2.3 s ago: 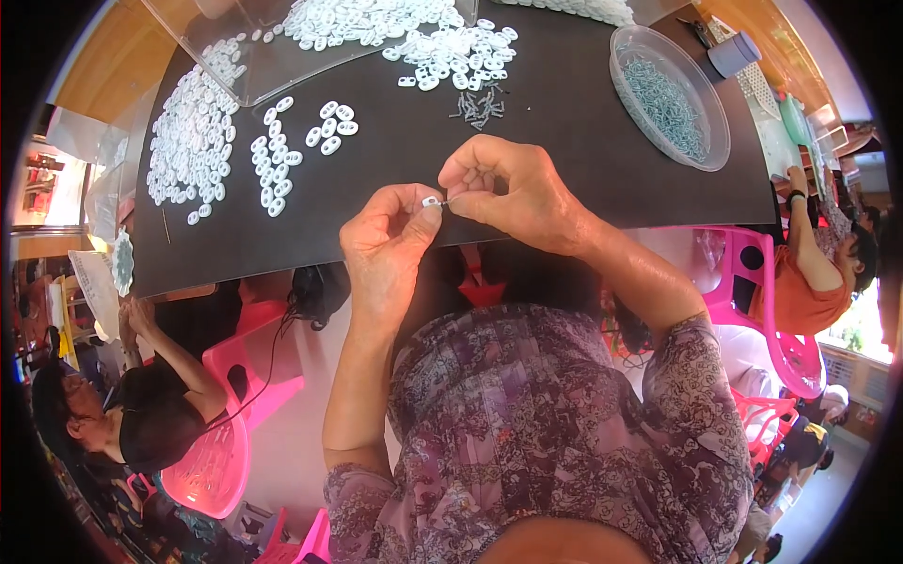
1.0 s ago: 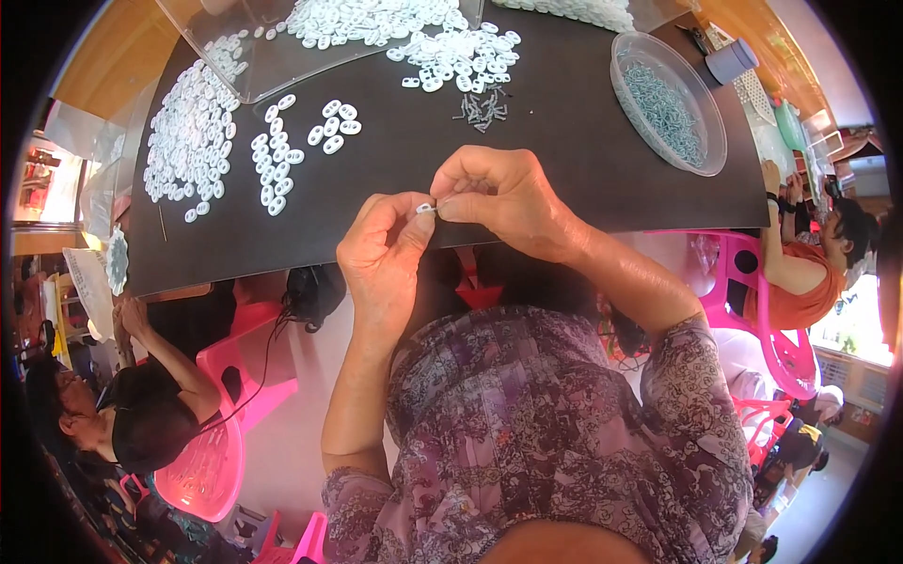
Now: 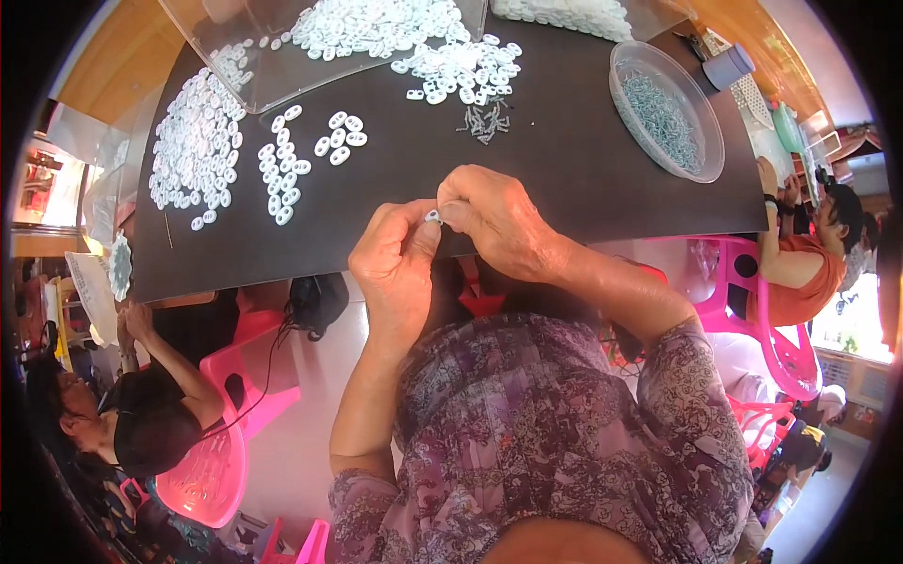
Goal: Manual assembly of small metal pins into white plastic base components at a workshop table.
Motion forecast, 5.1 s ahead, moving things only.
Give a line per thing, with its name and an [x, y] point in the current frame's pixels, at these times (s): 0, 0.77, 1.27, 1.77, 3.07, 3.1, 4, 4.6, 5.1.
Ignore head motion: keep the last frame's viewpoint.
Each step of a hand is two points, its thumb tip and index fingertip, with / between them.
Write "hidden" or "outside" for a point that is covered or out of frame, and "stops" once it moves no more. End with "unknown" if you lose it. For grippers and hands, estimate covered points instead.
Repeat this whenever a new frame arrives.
small white plastic base: [432, 216] [415, 199] [417, 201] [417, 199] [443, 199] [443, 200] [452, 202] [465, 199] [471, 201]
small metal pin: [442, 211] [427, 194] [430, 196] [429, 194] [452, 190] [452, 191] hidden hidden hidden
white oval two-hole plastic cover: hidden hidden hidden hidden [465, 175] [465, 176] [459, 191] [466, 189] [474, 192]
small white plastic base: [415, 94] [405, 104] stops
left hand: [439, 220]/[436, 209] [419, 203]/[418, 190] [421, 208]/[420, 191] [418, 205]/[417, 191] [446, 202]/[444, 185] [447, 203]/[445, 185] [457, 205]/[449, 177] [456, 195]/[450, 173] [465, 200]/[457, 176]
right hand: [453, 207]/[456, 207] [419, 89]/[412, 90] [446, 100]/[436, 100] [447, 104]/[444, 100] [478, 179]/[470, 165] [478, 178]/[470, 165] [474, 196]/[467, 187] [478, 210]/[476, 185] [482, 209]/[482, 185]

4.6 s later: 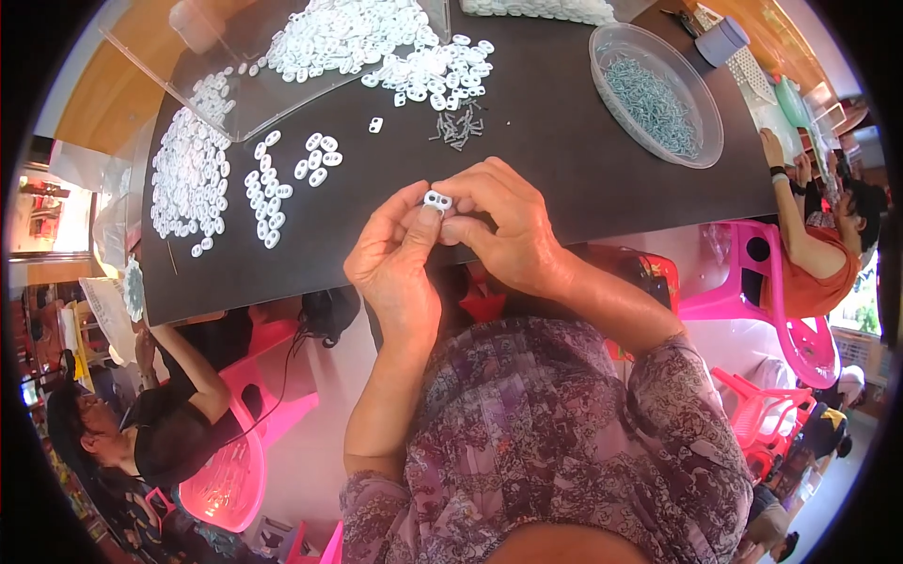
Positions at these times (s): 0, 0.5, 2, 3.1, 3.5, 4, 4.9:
small white plastic base: [437, 210] [444, 212] [435, 218] [423, 230] [430, 236] [428, 218] hidden
white oval two-hole plastic cover: [437, 200] [446, 202] [435, 214] [423, 226] [430, 234] [428, 217] hidden
left hand: [428, 208]/[421, 185] [437, 212]/[429, 188] [420, 220]/[419, 202] [401, 235]/[414, 220] [406, 246]/[416, 226] [414, 228]/[419, 206] [380, 157]/[377, 142]
right hand: [454, 219]/[447, 196] [457, 218]/[453, 195] [446, 221]/[439, 194] [426, 231]/[429, 207] [426, 242]/[433, 214] [435, 219]/[438, 200] [470, 97]/[460, 95]

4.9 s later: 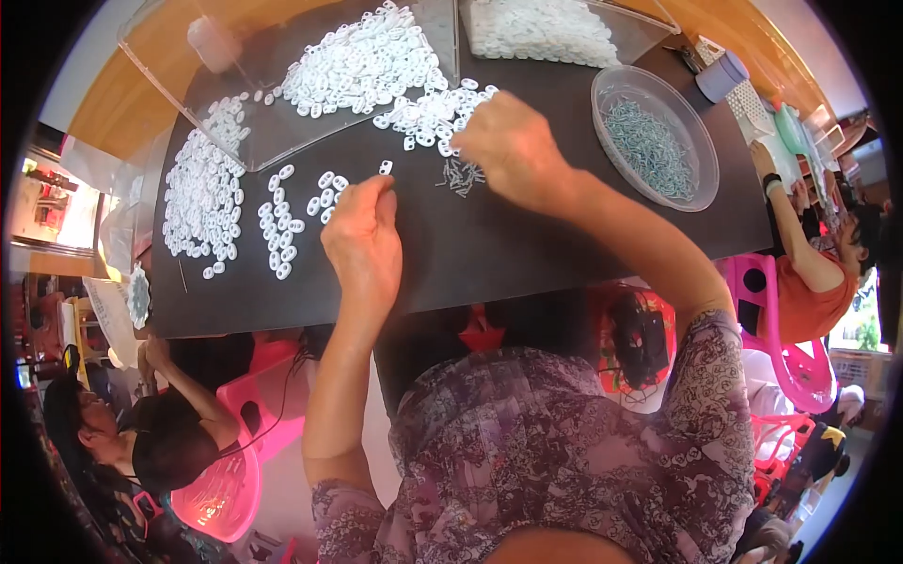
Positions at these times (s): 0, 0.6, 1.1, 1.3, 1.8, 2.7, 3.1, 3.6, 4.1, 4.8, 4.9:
small white plastic base: [385, 168] [399, 189] [412, 210] [417, 218] [416, 232] [415, 257] [417, 261] [413, 254] [412, 256] [399, 244] [396, 238]
small metal pin: hidden hidden hidden hidden hidden [426, 254] [428, 256] [422, 249] [423, 253] [414, 237] [412, 234]
left hand: [389, 199]/[387, 184] [383, 171]/[381, 166] [406, 203]/[407, 195] [410, 212]/[411, 207] [416, 239]/[418, 228] [414, 251]/[420, 252] [422, 257]/[423, 255] [414, 251]/[417, 248] [412, 252]/[418, 248] [399, 241]/[407, 240] [397, 235]/[402, 233]
right hand: [476, 144]/[467, 143] [447, 185]/[446, 182] [463, 197]/[465, 191] [449, 219]/[446, 212] [426, 233]/[424, 230] [438, 254]/[433, 240] [434, 257]/[433, 244] [432, 250]/[428, 240] [433, 253]/[436, 248] [425, 230]/[427, 233] [438, 182]/[437, 186]

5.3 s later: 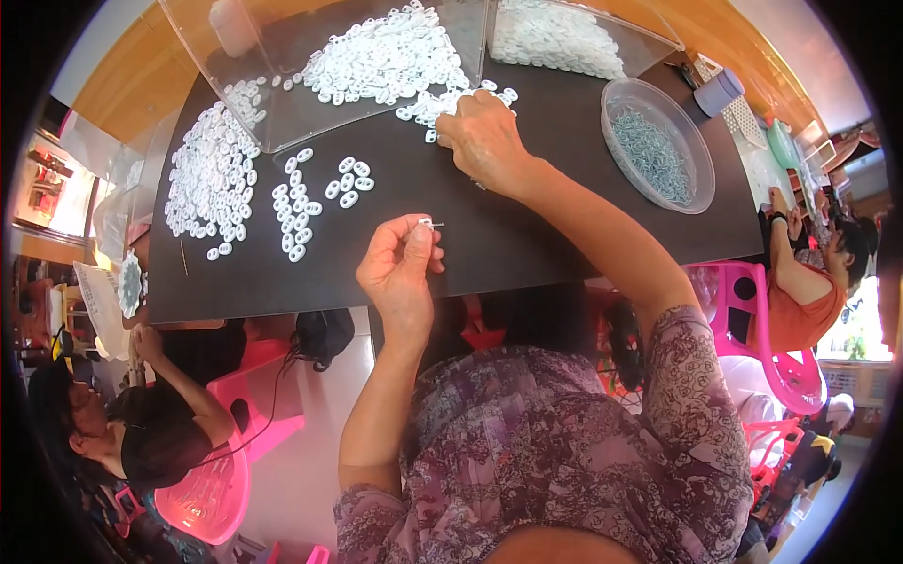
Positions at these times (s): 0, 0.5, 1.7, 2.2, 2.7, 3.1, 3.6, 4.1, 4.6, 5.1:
small white plastic base: [425, 223] [426, 224] [437, 242] [440, 243] [449, 245] [452, 240] [458, 238] [455, 246] [450, 247] [456, 256]
small metal pin: [437, 224] [438, 224] [448, 237] [450, 241] hidden hidden hidden hidden hidden hidden
white oval two-hole plastic cover: hidden hidden [460, 224] [451, 230] [450, 234] [453, 232] [460, 232] [457, 238] [451, 241] [456, 251]
left hand: [422, 225]/[427, 221] [421, 224]/[425, 220] [439, 245]/[435, 230] [442, 246]/[438, 234] [448, 243]/[443, 226] [448, 233]/[440, 215] [448, 234]/[446, 222] [451, 247]/[444, 224] [440, 249]/[440, 232] [438, 259]/[441, 240]
right hand: [449, 135]/[453, 134] [438, 145]/[439, 142] [467, 220]/[456, 217] [462, 228]/[451, 223] [465, 235]/[451, 229] [466, 245]/[460, 225] [472, 246]/[470, 223] [466, 254]/[467, 229] [456, 256]/[459, 231] [459, 257]/[465, 237]

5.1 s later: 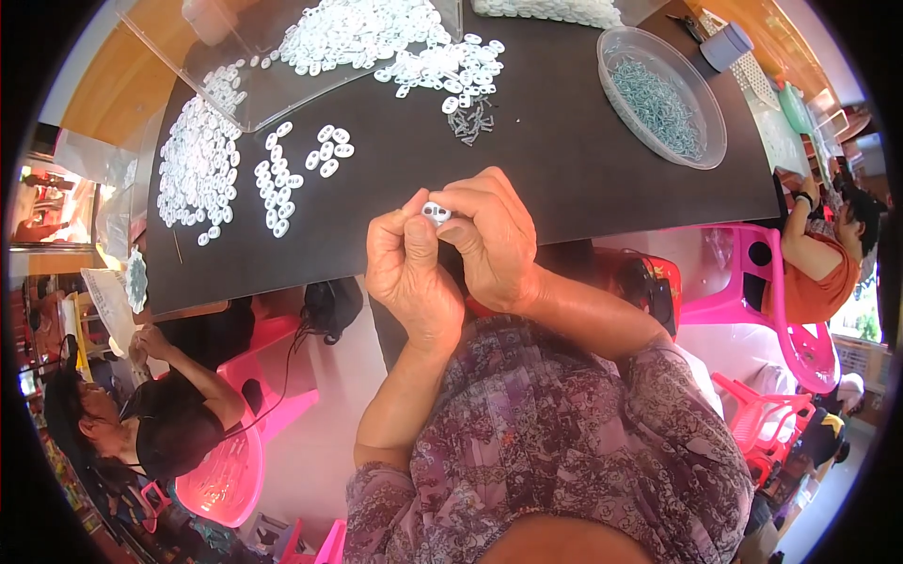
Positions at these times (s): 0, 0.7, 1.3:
left hand: [415, 221]/[420, 200] [418, 211]/[429, 206] [433, 143]/[449, 116]
right hand: [440, 218]/[443, 195] [445, 209]/[444, 195] outside

